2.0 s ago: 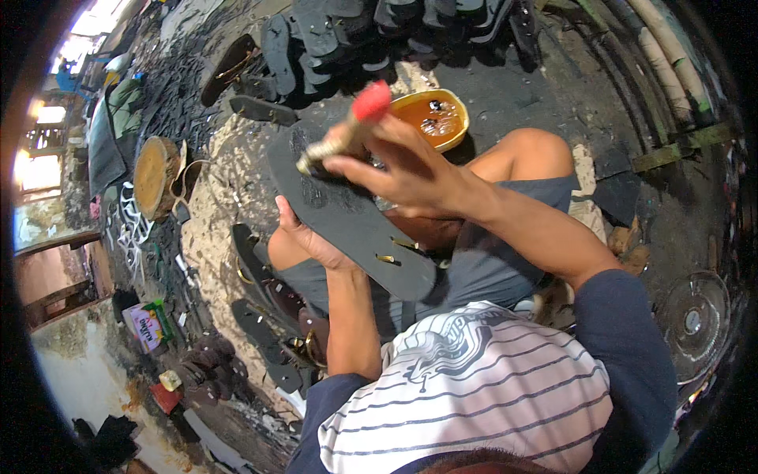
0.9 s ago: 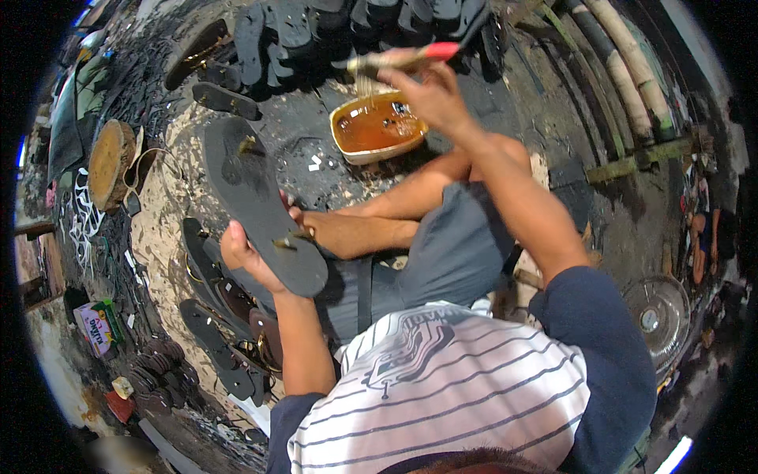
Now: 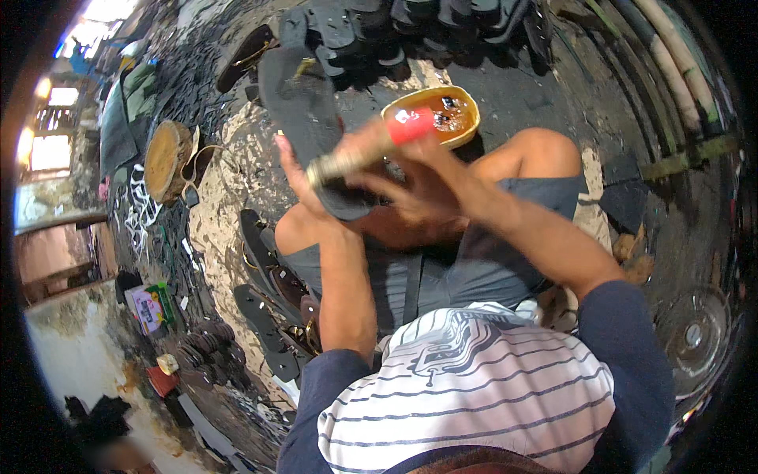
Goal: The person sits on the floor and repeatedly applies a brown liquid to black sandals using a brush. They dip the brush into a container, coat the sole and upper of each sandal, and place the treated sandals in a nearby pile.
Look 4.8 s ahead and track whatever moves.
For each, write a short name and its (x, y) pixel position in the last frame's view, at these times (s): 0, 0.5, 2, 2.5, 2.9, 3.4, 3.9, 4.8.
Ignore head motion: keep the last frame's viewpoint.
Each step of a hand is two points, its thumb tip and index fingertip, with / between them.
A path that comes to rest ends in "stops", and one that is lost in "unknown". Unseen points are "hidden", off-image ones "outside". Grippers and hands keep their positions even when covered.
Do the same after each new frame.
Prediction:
red-tipped wooden brush: (367, 145) (330, 76) (457, 33) (447, 56) outside (363, 106) (363, 120) (444, 57)
black-soled sandal with gold straps: (310, 128) (340, 142) hidden hidden hidden hidden hidden hidden
black-soled sandal with gold straps: hidden hidden (260, 240) (279, 246) (289, 237) (361, 203) (349, 208) (382, 250)
left hand: (273, 146)/(312, 112) (292, 143)/(325, 112) (263, 246)/(246, 248) (278, 269)/(244, 257) (309, 253)/(255, 214) (280, 189)/(320, 148) (276, 191)/(313, 147) (337, 262)/(378, 231)
right hand: (351, 184)/(344, 157) (336, 134)/(322, 108) (439, 49)/(446, 51) (434, 80)/(431, 66) (508, 5)/outside (343, 145)/(341, 118) (349, 148)/(340, 126) (428, 87)/(428, 74)

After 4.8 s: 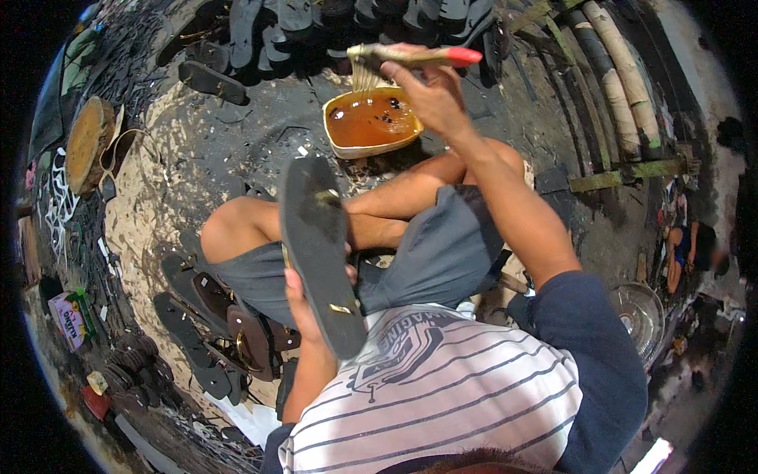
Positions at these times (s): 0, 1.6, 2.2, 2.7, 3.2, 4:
red-tipped wooden brush: (412, 56) (327, 103) (410, 132) (516, 84) (432, 34) (398, 64)
black-soled sandal with gold straps: (320, 255) (311, 119) (270, 109) outside stops
black-soled sandal with dark straps: hidden hidden hidden hidden (186, 271) (218, 264)
left hand: (273, 270)/(316, 234) (219, 128)/(265, 97) (228, 116)/(267, 102) (170, 74)/(185, 73) (204, 272)/(193, 269) (186, 253)/(180, 235)
right hand: (387, 83)/(390, 70) (312, 172)/(305, 138) (377, 161)/(370, 125) (491, 82)/(487, 68) (407, 45)/(405, 45) (383, 83)/(386, 69)

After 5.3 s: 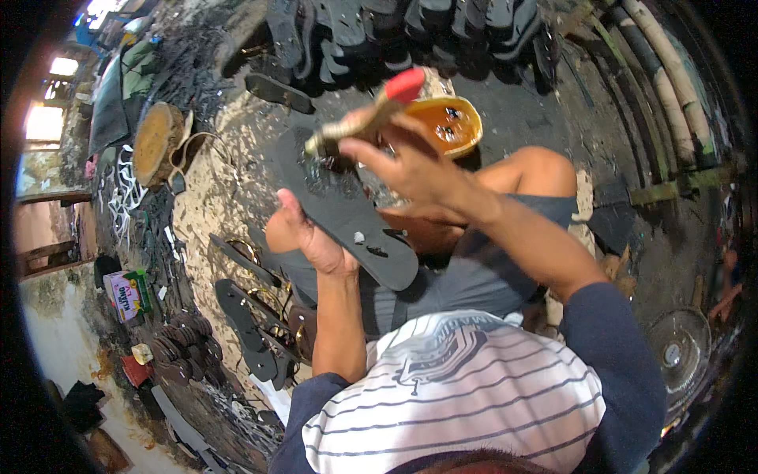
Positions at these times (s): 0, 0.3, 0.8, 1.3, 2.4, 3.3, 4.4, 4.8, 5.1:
red-tipped wooden brush: (365, 116) (475, 58) (368, 106) (362, 176) (530, 81) (443, 107) (346, 84) (357, 90) (359, 136)
black-soled sandal with dark straps: (343, 211) (393, 266) (315, 145) (321, 122) (318, 26) stops
black-soled sandal with gold straps: hidden hidden hidden hidden hidden (222, 234) (336, 218) (345, 215) (343, 212)
left hand: (279, 199)/(314, 160) (329, 264)/(375, 228) (260, 150)/(293, 111) (287, 130)/(332, 110) (252, 49)/(270, 48) (206, 228)/(194, 212) (266, 214)/(303, 166) (269, 205)/(310, 155) (275, 202)/(316, 156)
right hand: (348, 156)/(344, 129) (445, 72)/(439, 66) (350, 168)/(346, 137) (349, 187)/(339, 164) (497, 86)/(499, 66) (439, 119)/(453, 108) (317, 131)/(318, 107) (332, 143)/(329, 115) (342, 165)/(335, 145)

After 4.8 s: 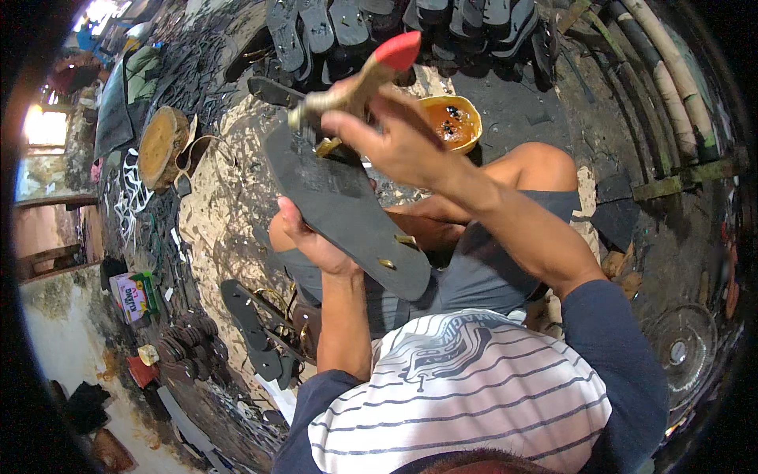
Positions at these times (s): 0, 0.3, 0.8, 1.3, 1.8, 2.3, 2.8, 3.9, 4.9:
red-tipped wooden brush: (355, 88) (358, 132) (428, 106) (537, 11) (386, 101) (377, 181) (398, 116) (545, 70) (458, 77)
black-soled sandal with gold straps: (345, 211) (343, 208) (386, 256) (327, 169) (330, 139) (323, 128) (319, 131) hidden hidden
left hand: (270, 201)/(310, 152) (275, 199)/(316, 154) (324, 262)/(377, 227) (288, 170)/(326, 141) (275, 138)/(314, 99) (291, 124)/(327, 99) (275, 126)/(309, 104) (236, 105)/(252, 107) (272, 255)/(246, 238)
right hand: (331, 139)/(328, 112) (341, 162)/(335, 142) (425, 114)/(431, 103) (504, 26)/(498, 13) (366, 150)/(359, 120) (361, 201)/(348, 182) (364, 156)/(352, 130) (521, 68)/(522, 72) (443, 94)/(444, 83)

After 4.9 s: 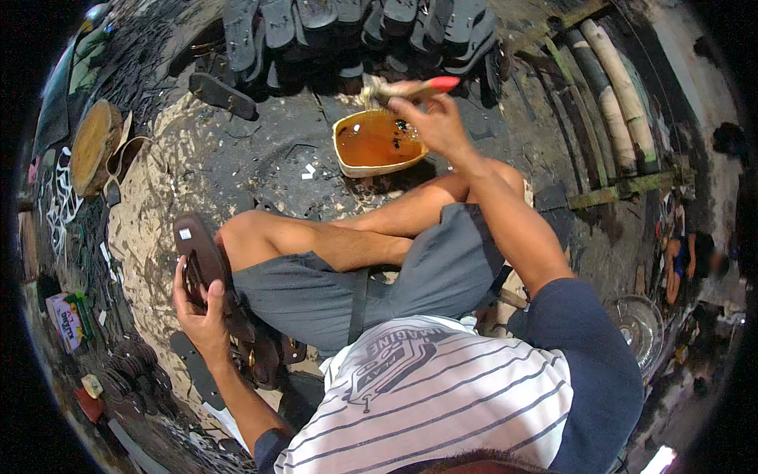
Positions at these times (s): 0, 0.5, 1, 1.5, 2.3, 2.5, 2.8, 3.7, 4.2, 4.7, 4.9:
red-tipped wooden brush: (409, 90) (552, 31) (329, 150) (352, 102) (405, 93) (388, 106) (447, 92) (318, 151) (350, 142) (554, 117) (525, 85)
black-soled sandal with dark straps: (206, 267) (184, 237) (319, 235) (339, 244) (271, 209) (276, 203) (282, 182) (308, 140) (291, 125) outside outside
left hand: (213, 281)/(183, 262) (177, 241)/(174, 211) (233, 203)/(279, 161) (260, 218)/(314, 184) (225, 213)/(283, 183) (228, 215)/(283, 187) (231, 181)/(277, 155) (256, 147)/(292, 114) (238, 134)/(284, 108) outside (241, 80)/(257, 81)
right hand: (392, 107)/(393, 95) (521, 32)/(515, 24) (311, 191)/(311, 160) (336, 145)/(336, 122) (394, 114)/(402, 104) (380, 116)/(386, 106) (441, 109)/(447, 96) (316, 172)/(303, 148) (335, 195)/(318, 161) (528, 112)/(529, 90) (504, 85)/(498, 80)

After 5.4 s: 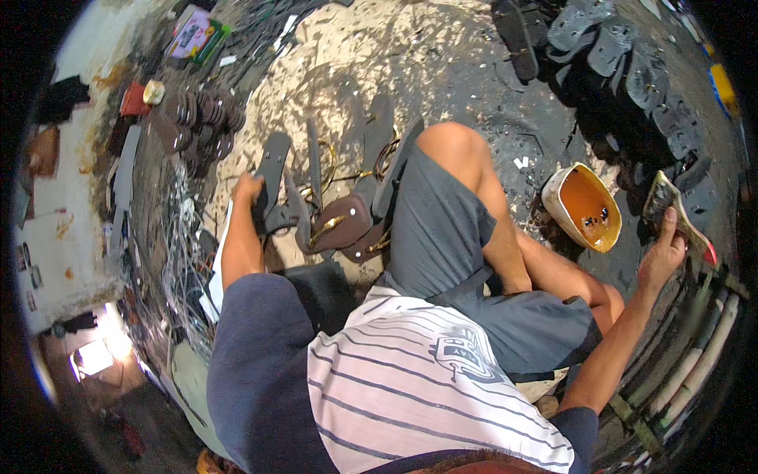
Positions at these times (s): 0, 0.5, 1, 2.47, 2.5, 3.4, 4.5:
red-tipped wooden brush: (679, 217) (600, 197) (712, 274) (607, 191) (606, 193) (630, 208) (624, 236)
black-soled sandal with gold straps: (270, 178) (337, 117) (453, 158) (537, 245) (518, 250) (657, 237) (659, 224)
left hand: (262, 174)/(247, 167) (296, 110)/(309, 86) (424, 157)/(422, 104) (488, 170)/(537, 193) (476, 176)/(528, 201) (559, 113)/(589, 123) (565, 105)/(592, 135)
right hand: (672, 215)/(664, 215) (600, 198)/(607, 194) (697, 266)/(704, 257) (586, 186)/(592, 185) (588, 189)/(594, 189) (603, 198)/(617, 185) (597, 238)/(612, 207)

